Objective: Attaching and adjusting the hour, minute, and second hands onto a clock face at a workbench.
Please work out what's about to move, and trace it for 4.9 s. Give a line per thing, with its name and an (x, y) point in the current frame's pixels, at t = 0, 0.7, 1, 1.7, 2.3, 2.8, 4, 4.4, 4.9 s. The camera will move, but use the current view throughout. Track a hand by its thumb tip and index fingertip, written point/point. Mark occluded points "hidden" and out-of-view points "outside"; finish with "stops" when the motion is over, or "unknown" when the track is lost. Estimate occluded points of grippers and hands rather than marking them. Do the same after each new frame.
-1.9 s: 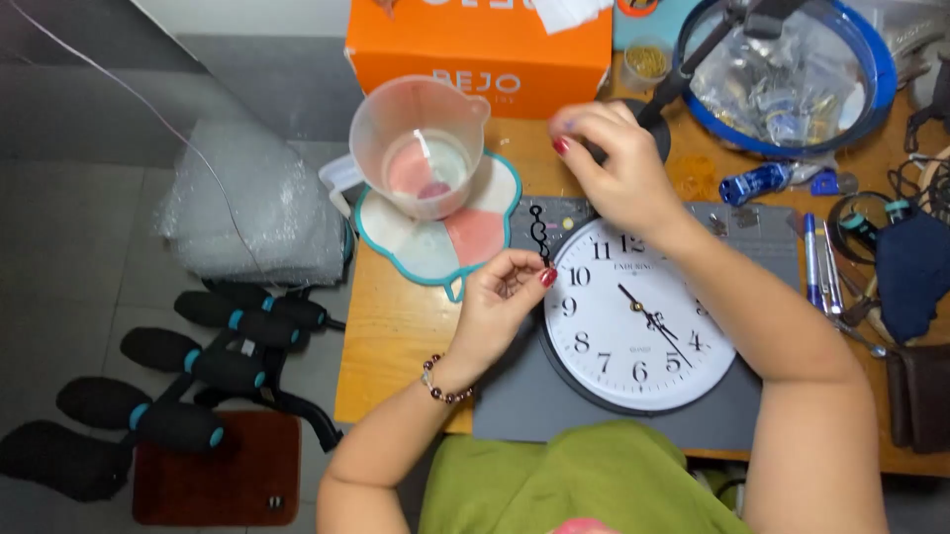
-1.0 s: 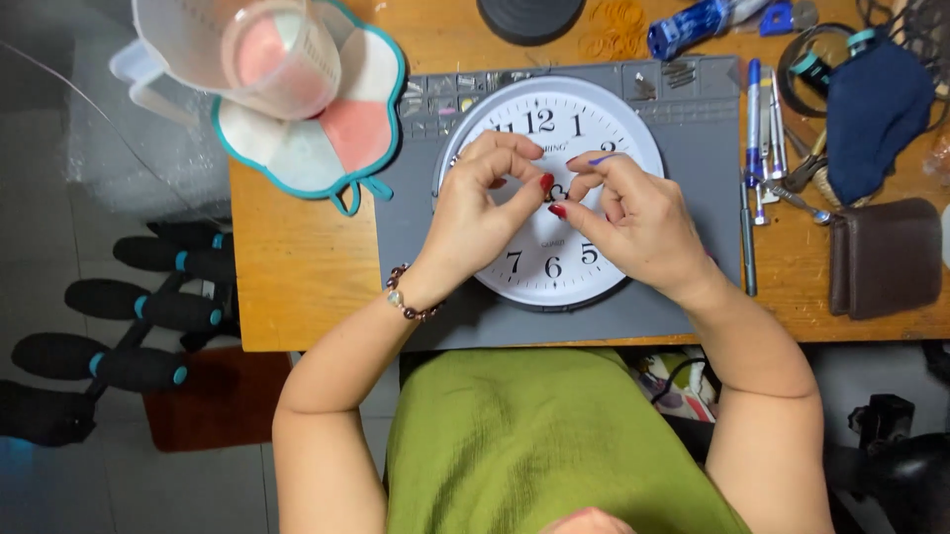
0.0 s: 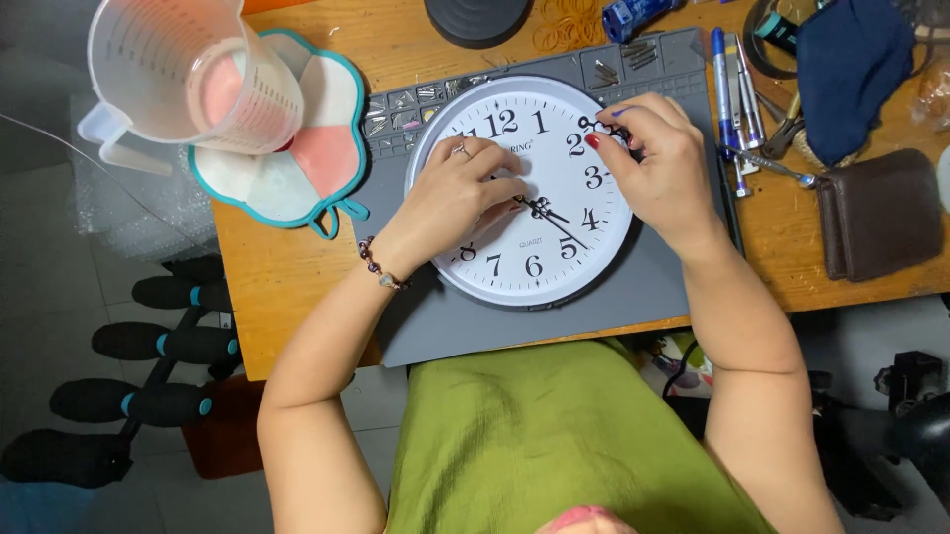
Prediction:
long ornate black minute hand: (612, 133) (588, 136) (589, 138) (578, 140) (576, 144) stops
thin black second hand: (549, 220) (558, 218) (558, 220) (558, 214) (556, 211) (558, 211) (546, 194) stops
left hand: (517, 199)/(528, 190) (533, 182)/(529, 189) (528, 183)/(531, 190) (525, 183)/(521, 191) (522, 185)/(518, 190) (522, 186)/(517, 189) (519, 201)/(519, 185) (520, 196)/(516, 192) (519, 192)/(508, 194)
right hand: (597, 132)/(600, 119) (580, 134)/(585, 134) (580, 140)/(586, 133) (570, 140)/(572, 128) (563, 140)/(566, 131) (564, 142)/(566, 134) (559, 143)/(562, 136) stops

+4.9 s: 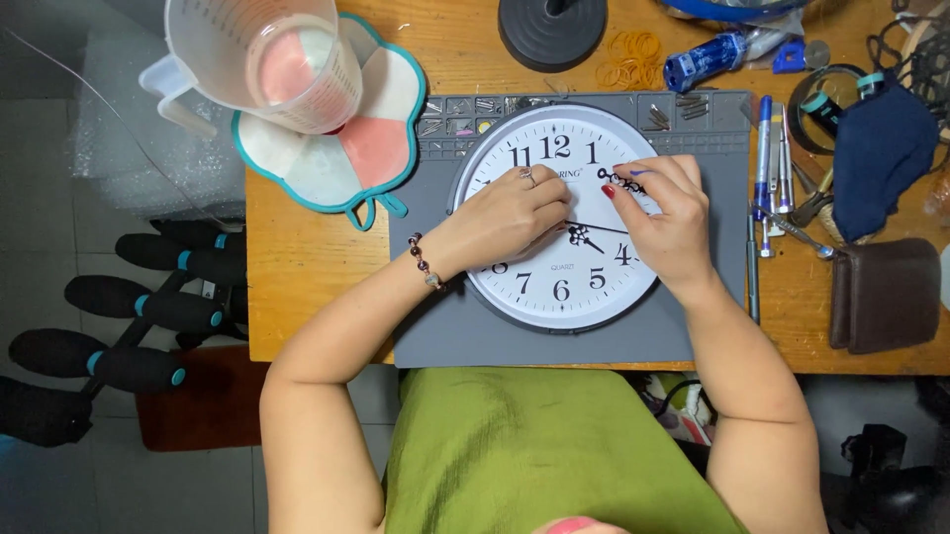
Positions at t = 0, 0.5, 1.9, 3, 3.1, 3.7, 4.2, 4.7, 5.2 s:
long ornate black minute hand: (628, 184) (629, 184) (639, 178) (586, 227) (585, 227) (587, 231) (590, 226) (588, 225) (594, 231)
thin black second hand: (594, 227) (592, 230) (594, 207) (563, 177) stops
left hand: (568, 219)/(556, 220) (565, 219)/(555, 219) (574, 196)/(567, 198) (522, 181)/(528, 181) (537, 199)/(545, 197) (537, 222)/(559, 208) stops
right hand: (611, 181)/(617, 174) (609, 181)/(615, 175) (621, 178)/(624, 169) (572, 225)/(576, 221) (575, 225)/(577, 220) (573, 228)/(576, 218) (591, 226)/(570, 220) (590, 222)/(570, 222) (631, 201)/(599, 194)

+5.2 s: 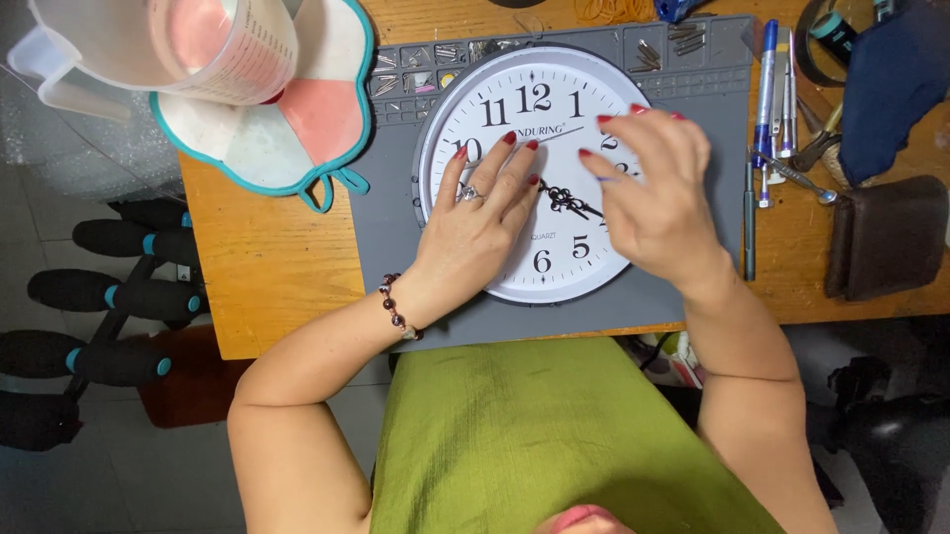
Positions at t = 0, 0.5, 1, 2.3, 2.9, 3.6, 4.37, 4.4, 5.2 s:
long ornate black minute hand: (577, 206) (580, 208) (560, 211) (523, 229) stops
thin black second hand: (540, 141) (540, 141) (540, 141) (501, 159) (551, 195) (560, 187) (561, 189) (561, 189) (549, 185)
left hand: (515, 200)/(533, 178) (512, 201)/(530, 184) (502, 199)/(512, 189) (450, 163)/(445, 173) (521, 193)/(525, 197) (534, 195)/(537, 196) (524, 184)/(530, 184) (522, 185)/(531, 186) (530, 200)/(543, 194)
right hand: (618, 168)/(582, 163) (595, 210)/(605, 208) (584, 205)/(569, 198) (585, 212)/(545, 221) (574, 198)/(567, 190) (579, 192)/(570, 187) (570, 192)/(566, 197) stops

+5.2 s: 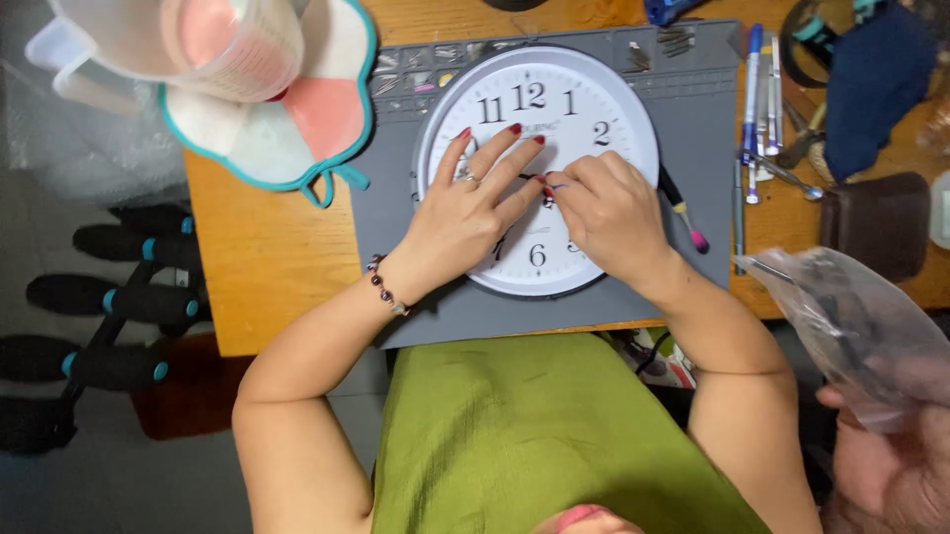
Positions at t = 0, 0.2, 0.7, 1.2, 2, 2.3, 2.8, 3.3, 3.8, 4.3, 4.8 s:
long ornate black minute hand: (502, 242) (502, 242) (502, 242) (502, 242) (502, 242) (502, 242) (502, 242) (502, 242) (502, 242) (502, 242) (541, 218)
thin black second hand: (542, 179) (545, 178) (543, 178) (539, 180) (613, 214) (556, 188) (560, 186) (574, 189) (567, 193) (548, 192) (548, 192)
left hand: (523, 191)/(535, 184) (533, 188)/(550, 180) (537, 191)/(562, 186) (525, 199)/(563, 196) (519, 207)/(556, 199) (503, 193)/(546, 192) (511, 201)/(551, 190) (511, 212)/(570, 196) (507, 203)/(545, 190) (504, 233)/(508, 235) (501, 234)/(521, 233)
right hand: (559, 184)/(561, 193) (566, 178)/(567, 188) (583, 181)/(583, 194) (589, 188)/(586, 201) (695, 227)/(681, 239) (610, 203)/(606, 212) (588, 218)/(589, 225) (626, 219)/(619, 222) (618, 206)/(615, 212) (607, 205)/(592, 211) (582, 196)/(574, 193)

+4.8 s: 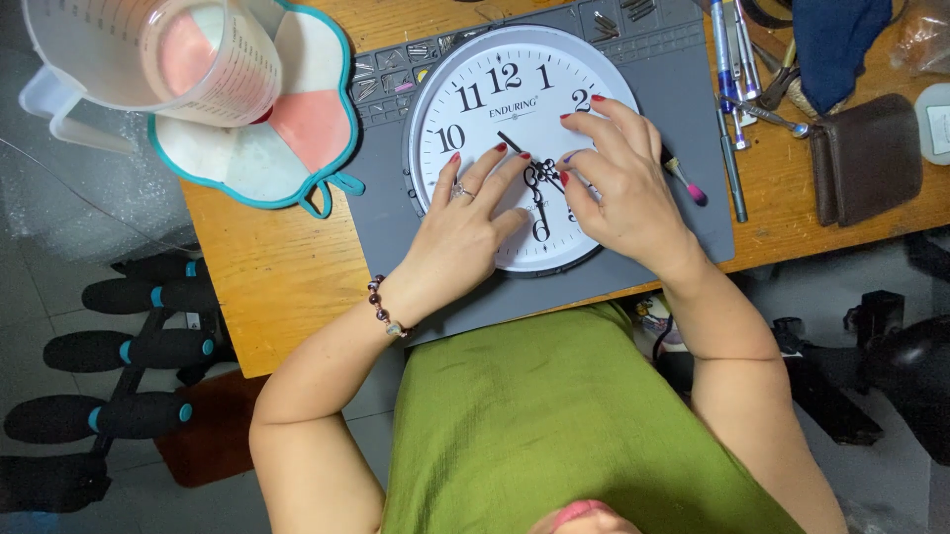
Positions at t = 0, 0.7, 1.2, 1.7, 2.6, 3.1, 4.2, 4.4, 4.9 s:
long ornate black minute hand: (537, 200) (535, 193) (535, 193) (535, 193) (560, 177) (563, 169) stops
thin black second hand: (540, 169) (540, 169) (540, 169) (540, 169) (549, 171) (551, 163) (523, 156) (540, 161) (522, 152)
left hand: (501, 222)/(520, 218) (472, 196)/(493, 186) (464, 195)/(495, 181) (465, 196)/(490, 181) (489, 203)/(502, 191) (489, 200)/(501, 192) (481, 191)/(486, 185) (479, 189)/(488, 179) (483, 185)/(491, 178)
right hand: (574, 172)/(565, 170) (604, 211)/(576, 215) (605, 200)/(573, 193) (536, 208)/(568, 207) (575, 185)/(588, 193) (582, 173)/(591, 177) (522, 156)/(539, 167) (552, 129)/(551, 133) (530, 151)/(537, 153)

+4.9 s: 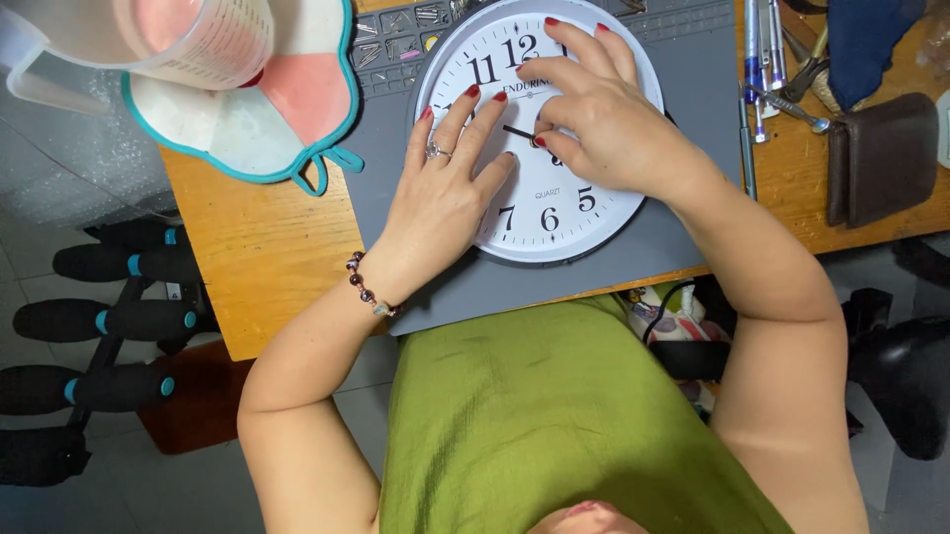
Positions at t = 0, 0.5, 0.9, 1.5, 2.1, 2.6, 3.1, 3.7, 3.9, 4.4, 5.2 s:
thin black second hand: (530, 136) (565, 150) (565, 150) (565, 150) (565, 150) (573, 148) (571, 145) (546, 142) (529, 128) (567, 156) (515, 114)
left hand: (489, 172)/(498, 165) (481, 166)/(504, 153) (524, 178)/(539, 138) (522, 178)/(541, 137) (506, 178)/(539, 125) (506, 178)/(543, 120) (466, 154)/(499, 100) (411, 103)/(427, 60) (400, 104)/(420, 57) (410, 102)/(425, 58) (414, 103)/(423, 62)
right hand: (540, 136)/(547, 139) (569, 114)/(583, 111) (580, 177)/(606, 156) (587, 171)/(610, 166) (624, 166)/(633, 157) (610, 171)/(628, 156) (605, 159)/(619, 145) (535, 139)/(561, 137) (542, 118)/(568, 148) (583, 121)/(545, 131) (562, 107)/(560, 114)

